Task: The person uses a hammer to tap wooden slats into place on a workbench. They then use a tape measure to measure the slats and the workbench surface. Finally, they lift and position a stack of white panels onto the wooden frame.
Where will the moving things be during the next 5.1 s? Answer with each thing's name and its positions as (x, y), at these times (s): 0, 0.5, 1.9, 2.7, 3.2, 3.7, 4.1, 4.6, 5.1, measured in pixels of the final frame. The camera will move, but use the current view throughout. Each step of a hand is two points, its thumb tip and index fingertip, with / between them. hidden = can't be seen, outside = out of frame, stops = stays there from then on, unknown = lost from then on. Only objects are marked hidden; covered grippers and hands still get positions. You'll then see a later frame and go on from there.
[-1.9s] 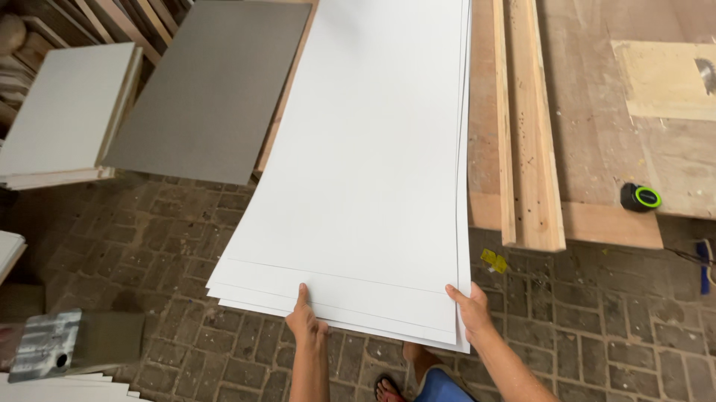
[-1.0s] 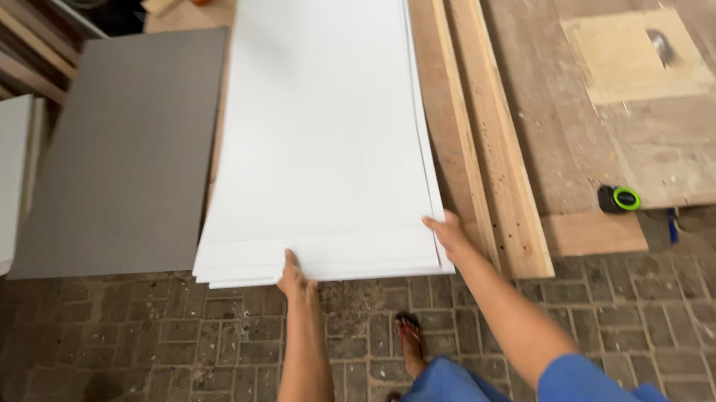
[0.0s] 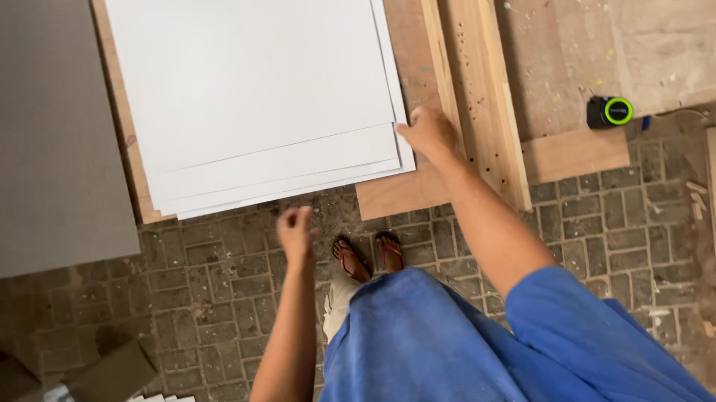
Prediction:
stack of white panels: (255, 89) (273, 94) stops
T-shaped wooden saw fence: (475, 84) (456, 93) (455, 22) outside stops
black and green tape measure: (610, 112) (610, 112) (607, 107) (646, 77) outside outside outside outside outside
left hand: (313, 212)/(299, 218) (360, 207)/(358, 206) (493, 140)/(459, 124) (554, 64)/(539, 54) (639, 3)/(629, 3) outside outside outside outside
right hand: (399, 132)/(415, 124) (487, 165)/(497, 167) (593, 128)/(605, 88) (655, 92)/(647, 64) outside outside outside outside outside

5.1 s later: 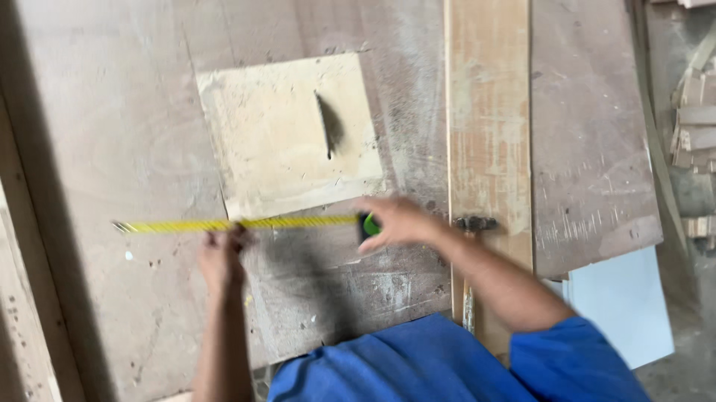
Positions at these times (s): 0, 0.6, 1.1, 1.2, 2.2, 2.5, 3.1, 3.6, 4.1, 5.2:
black and green tape measure: (369, 226) (307, 286) stops
wooden-handled hammer: (469, 279) (469, 279) (481, 283) (491, 332) (511, 326) (518, 325) (405, 312) (298, 320) (251, 303) (264, 323)
wide plywood plank: (489, 134) (489, 134) (489, 134) (489, 134) (471, 152) (462, 203) (275, 221) (168, 245) (96, 325) (96, 325)
left hand: (236, 233)/(232, 238) (247, 321)/(241, 317) (275, 340)/(265, 329) (274, 353)/(265, 341) (436, 324)/(428, 318) (426, 381)/(409, 370) outside/(299, 401) outside outside outside
right hand: (358, 262)/(350, 210) (337, 294)/(341, 256) (468, 287)/(477, 282) (487, 309)/(503, 310) unknown

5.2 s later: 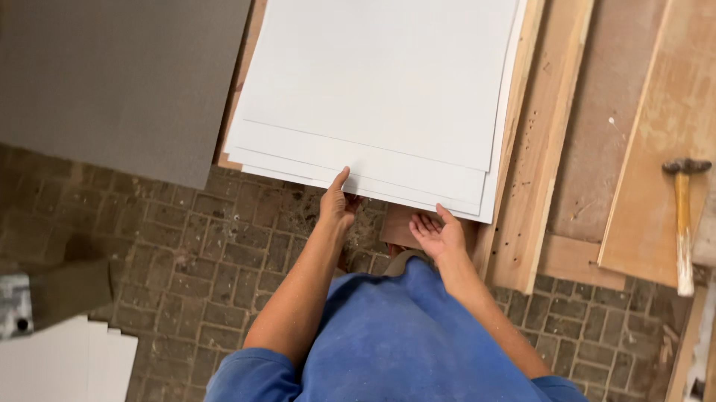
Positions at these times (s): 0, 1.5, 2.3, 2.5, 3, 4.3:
stack of white panels: (378, 89) (374, 97) (384, 66) (389, 65) (407, 34) (413, 0)
T-shaped wooden saw fence: (543, 123) (543, 123) (543, 123) (543, 123) (543, 123) (575, 76)
left hand: (353, 173)/(343, 191) (346, 149)/(339, 160) (339, 125)/(334, 134) (337, 136)/(335, 145) (318, 152)/(323, 168) (324, 170)/(315, 174)
right hand: (440, 209)/(432, 221) (413, 225)/(417, 215) (445, 171)/(437, 178) (442, 176)/(443, 167) (441, 164)/(447, 177) (541, 190)/(561, 189)

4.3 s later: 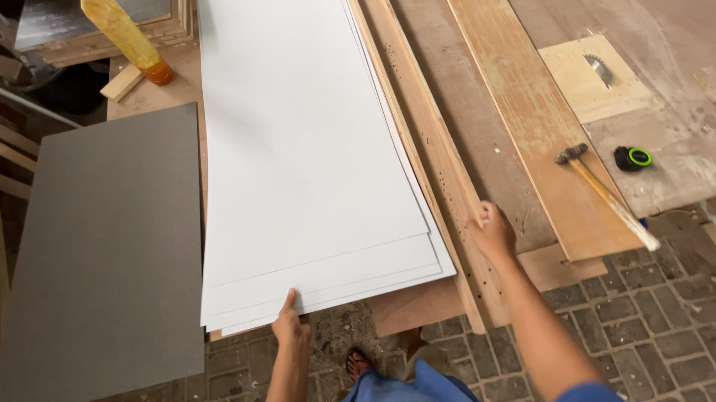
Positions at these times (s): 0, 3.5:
stack of white panels: (308, 145) (320, 188)
T-shaped wooden saw fence: (425, 145) (456, 145)
left hand: (295, 295)/(291, 302) outside
right hand: (464, 225)/(480, 216) (472, 356)/(479, 345)

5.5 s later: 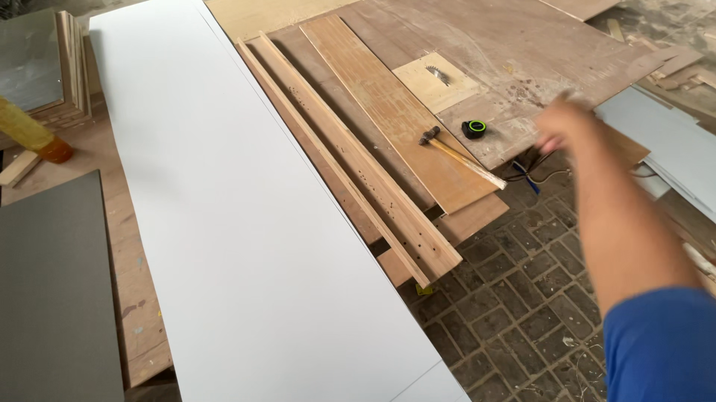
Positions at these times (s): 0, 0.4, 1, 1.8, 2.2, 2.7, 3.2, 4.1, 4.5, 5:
stack of white panels: hidden (241, 212) (234, 214) (228, 213) (225, 204) (223, 206) (226, 213) (212, 222) (205, 214) (262, 144)
right hand: (545, 131)/(570, 94) (423, 318)/(434, 307) (395, 311)/(410, 306) (395, 314)/(397, 312) (396, 315)/(405, 314) (393, 319)/(392, 309) (390, 313)/(389, 310) (387, 290)/(405, 269) (371, 239)/(389, 217) (458, 163)/(473, 138)

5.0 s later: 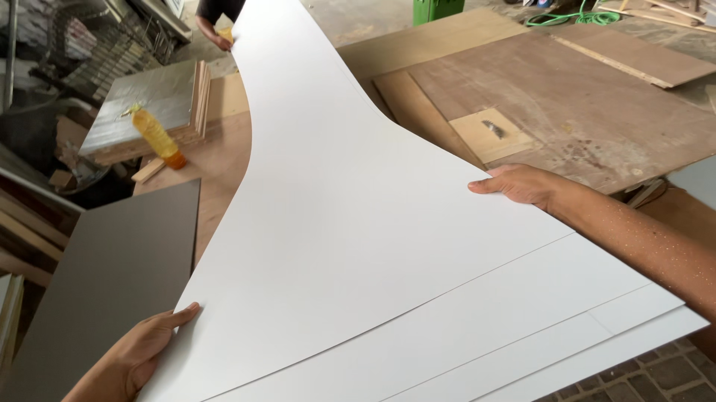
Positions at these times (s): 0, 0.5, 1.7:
stack of white panels: (324, 162) (500, 107) (712, 40)
left hand: (199, 312)/(205, 328) (393, 217)/(398, 241) (708, 67)/(693, 81)
right hand: (471, 193)/(494, 179) (629, 144)/(619, 154) outside

